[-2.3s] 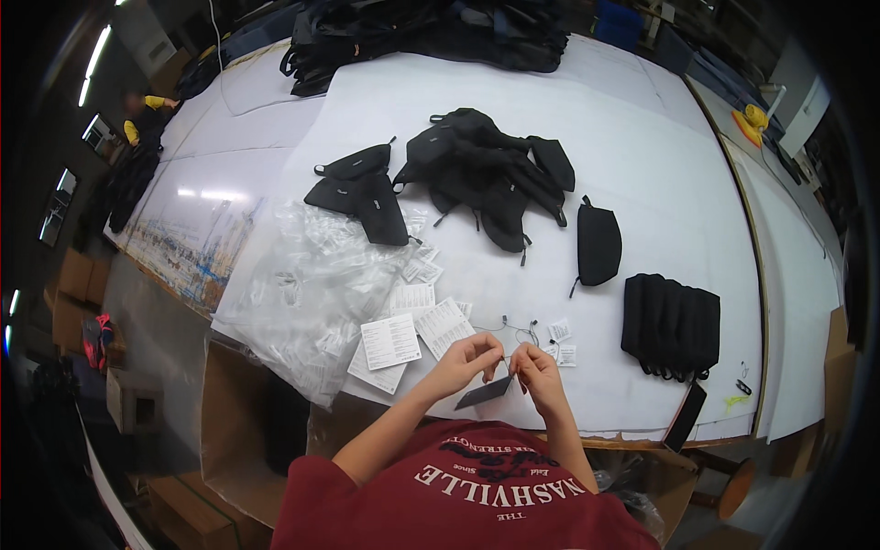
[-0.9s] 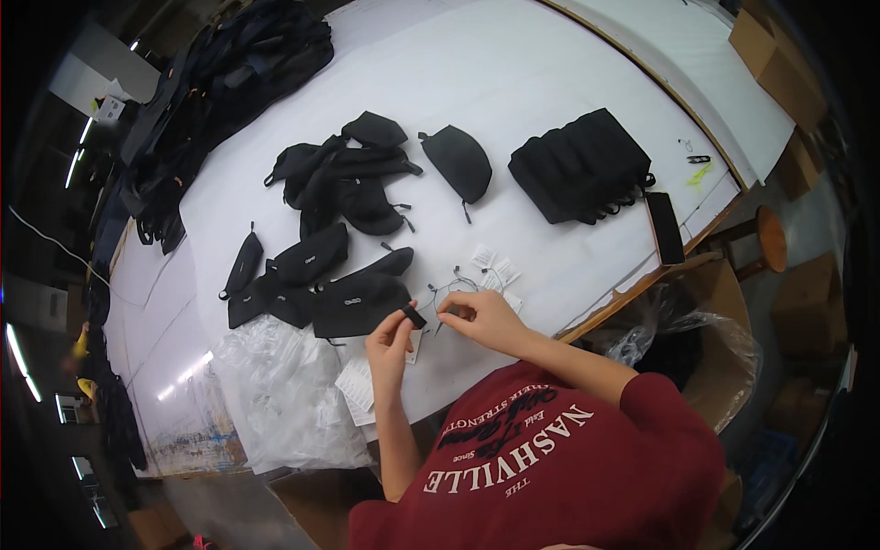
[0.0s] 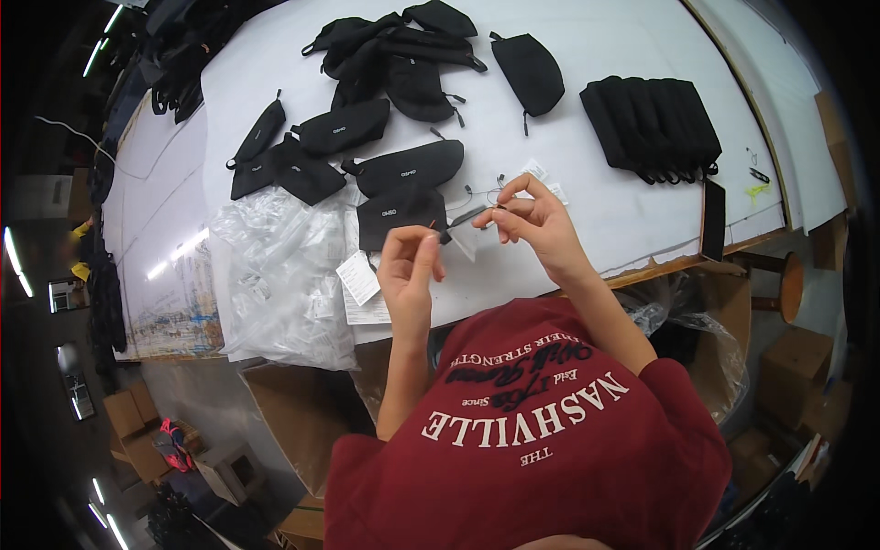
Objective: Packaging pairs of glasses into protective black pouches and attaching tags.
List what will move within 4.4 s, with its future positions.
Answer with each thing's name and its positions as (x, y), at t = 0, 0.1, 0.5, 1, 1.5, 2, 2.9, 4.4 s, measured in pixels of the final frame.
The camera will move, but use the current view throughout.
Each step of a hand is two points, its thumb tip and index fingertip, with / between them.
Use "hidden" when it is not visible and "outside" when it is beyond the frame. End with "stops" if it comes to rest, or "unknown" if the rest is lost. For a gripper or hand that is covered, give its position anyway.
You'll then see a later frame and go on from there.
black zippered pouch: (399, 217) (402, 219) (409, 220) (411, 220) (409, 228) (458, 238) (475, 260) (499, 278)
black and white hang tag: (465, 239) (466, 251) (478, 257) (487, 263) (495, 269) (502, 274) (502, 274) (631, 175)
thin tag string: (477, 213) (471, 226) (477, 238) (474, 242) hidden hidden hidden (579, 201)
left hand: (428, 237)/(427, 232) (450, 239)/(448, 234) (471, 247)/(469, 241) (475, 245)/(462, 243) (506, 303)/(499, 294) (457, 268)/(454, 244) (463, 275)/(455, 258) (477, 298)/(461, 294)
right hand: (497, 212)/(500, 203) (494, 215)/(496, 211) (484, 226)/(484, 232) (484, 236)/(487, 240) (452, 261)/(434, 229) (489, 222)/(485, 220) (500, 247)/(496, 244) (621, 184)/(620, 180)

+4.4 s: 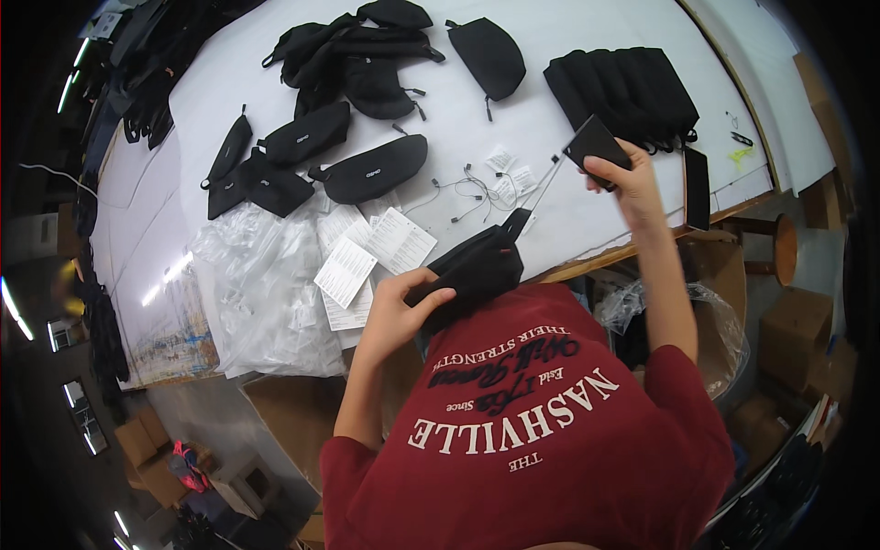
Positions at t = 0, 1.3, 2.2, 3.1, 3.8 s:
black zippered pouch: (472, 271) (504, 279) (546, 235) (483, 200) (460, 200)
black and white hang tag: (597, 151) (497, 258) hidden hidden hidden
small white desiccant packet: (500, 159) (500, 159) (496, 137) hidden hidden
left hand: (451, 293)/(435, 290) (494, 291)/(489, 275) (506, 148)/(493, 140) (456, 204)/(451, 186) (429, 184)/(435, 174)
right hand: (587, 162)/(586, 157) (505, 269)/(532, 262) (580, 268)/(572, 254) (525, 203)/(524, 190) (502, 262)/(505, 252)

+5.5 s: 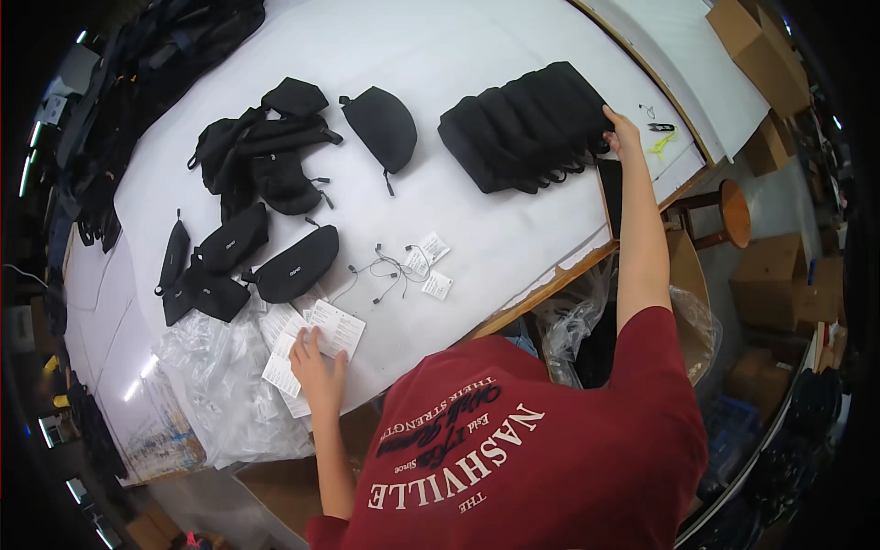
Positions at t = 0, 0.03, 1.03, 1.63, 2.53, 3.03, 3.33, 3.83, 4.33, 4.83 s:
black zippered pouch: (297, 265) (297, 265) (297, 265) (297, 265) (297, 265) (297, 265) (298, 263) (342, 275) (365, 286) (349, 296)
black and white hang tag: (334, 330) (334, 330) (293, 335) (341, 336) (373, 364) (372, 352) (333, 302) (391, 325) (379, 353) (372, 367)
thin tag string: (407, 268) (407, 268) (394, 255) (374, 301) (383, 320) (372, 312) (370, 299) (392, 303) (392, 327) (389, 320)
left hand: (342, 357)/(311, 328) (340, 357)/(308, 328) (323, 325)/(284, 320) (358, 328)/(341, 318) (357, 338)/(367, 332) (362, 331)/(364, 332) (263, 272)/(260, 259) (329, 320)/(323, 317) (372, 332)/(373, 320) (365, 342)/(361, 335)
right hand: (608, 102)/(610, 107) (599, 104)/(602, 110) (405, 284)/(403, 277) (370, 313)/(372, 306) (377, 329)/(379, 321) (369, 326)/(374, 325) (352, 301)/(361, 298) (396, 318)/(403, 315) (388, 336)/(392, 330) (396, 315)/(396, 305)

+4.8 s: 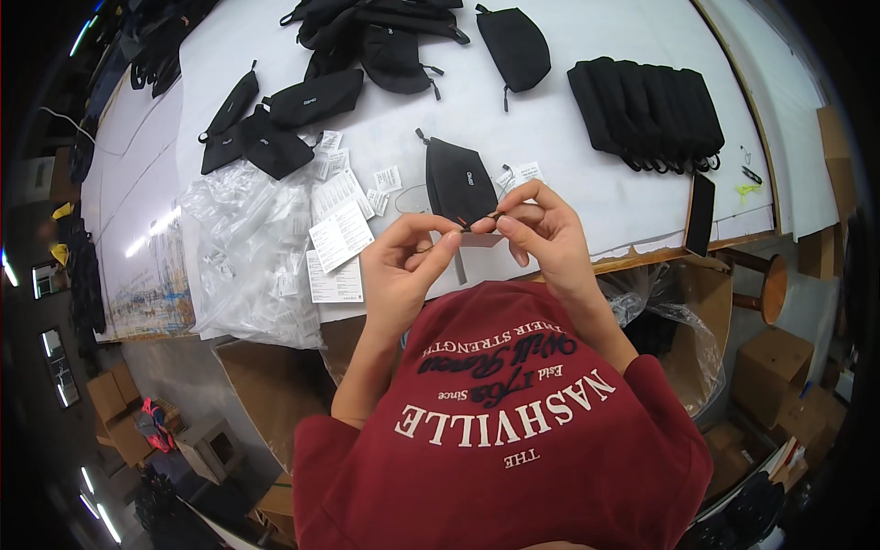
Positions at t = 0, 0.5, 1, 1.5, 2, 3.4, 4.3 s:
black zippered pouch: (459, 181) (459, 185) (461, 192) (476, 186) (484, 218) (436, 181) (466, 257)
black and white hang tag: (459, 265) (459, 274) (490, 271) (515, 269) (537, 267) (533, 208) (545, 143)
thin tag string: (474, 228) (474, 237) (486, 248) hidden hidden (494, 164) (546, 208)
left hand: (454, 238)/(451, 229) (461, 244)/(456, 236) (475, 256)/(471, 250) (483, 227)/(488, 211) (473, 236)/(474, 221) (421, 207)/(415, 183) (445, 276)/(442, 261)
right hand: (502, 221)/(502, 211) (485, 230)/(484, 230) (494, 225)/(503, 229) (509, 205)/(513, 198) (512, 218)/(514, 209) (543, 213)/(536, 176) (557, 147)/(548, 168)

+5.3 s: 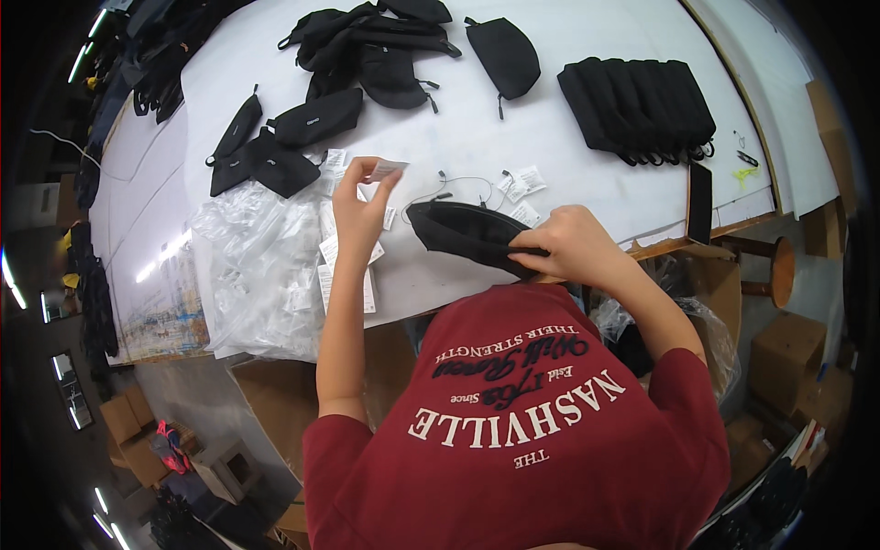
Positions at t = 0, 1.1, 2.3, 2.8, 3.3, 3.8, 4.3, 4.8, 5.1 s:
black zippered pouch: (474, 236) (457, 225) (433, 181) (459, 172) (474, 183) (712, 93) (704, 100) stops
black and white hang tag: (334, 252) (334, 252) (334, 252) (334, 252) (334, 252) (334, 252) (345, 232) (354, 223) (365, 229)
left hand: (403, 186)/(392, 173) (458, 228)/(455, 208) (364, 201)/(326, 178) (378, 207)/(363, 190) (337, 176)/(367, 190) (351, 260)/(310, 250) (328, 254)/(315, 251) (369, 234)/(347, 228) (405, 237)/(370, 225)
right hand: (520, 256)/(523, 247) (502, 159)/(501, 151) (499, 217)/(489, 192) (535, 202)/(533, 187) (557, 204)/(554, 189) (725, 115)/(723, 118) (660, 103)/(667, 101) (478, 203)/(483, 193) (478, 197)/(487, 194)

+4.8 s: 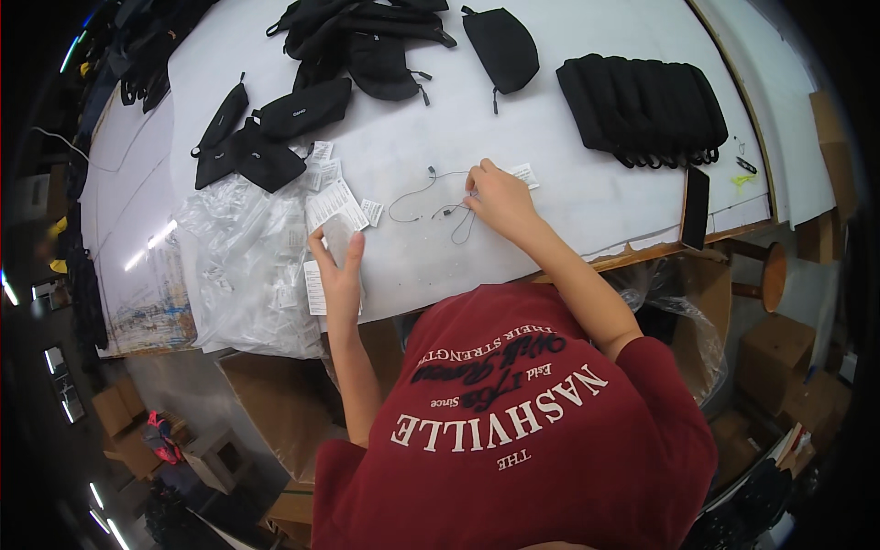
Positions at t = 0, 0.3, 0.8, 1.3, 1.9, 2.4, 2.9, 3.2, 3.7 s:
black and white hang tag: (337, 239) (351, 243) (380, 237) (390, 241) (391, 241) (407, 247) (415, 271) (427, 262) (457, 236)
thin tag string: (463, 217) (465, 213) (466, 193) (496, 195) (470, 204) (439, 220) (445, 234) (434, 225) (474, 214)
left hand: (356, 233)/(333, 225) (393, 236)/(357, 223) (416, 232)/(384, 213) (418, 236)/(395, 216) (425, 233)/(410, 216) (431, 233)/(420, 230) (417, 240)/(427, 236) (428, 226)/(429, 226) (296, 119)/(291, 104)
right hand: (468, 199)/(474, 189) (469, 194)/(478, 191) (469, 170)/(478, 169) (529, 174)/(533, 170) (485, 191)/(488, 185) (447, 225)/(452, 217) (448, 236)/(451, 227) (441, 227)/(444, 224) (479, 217)/(479, 217)

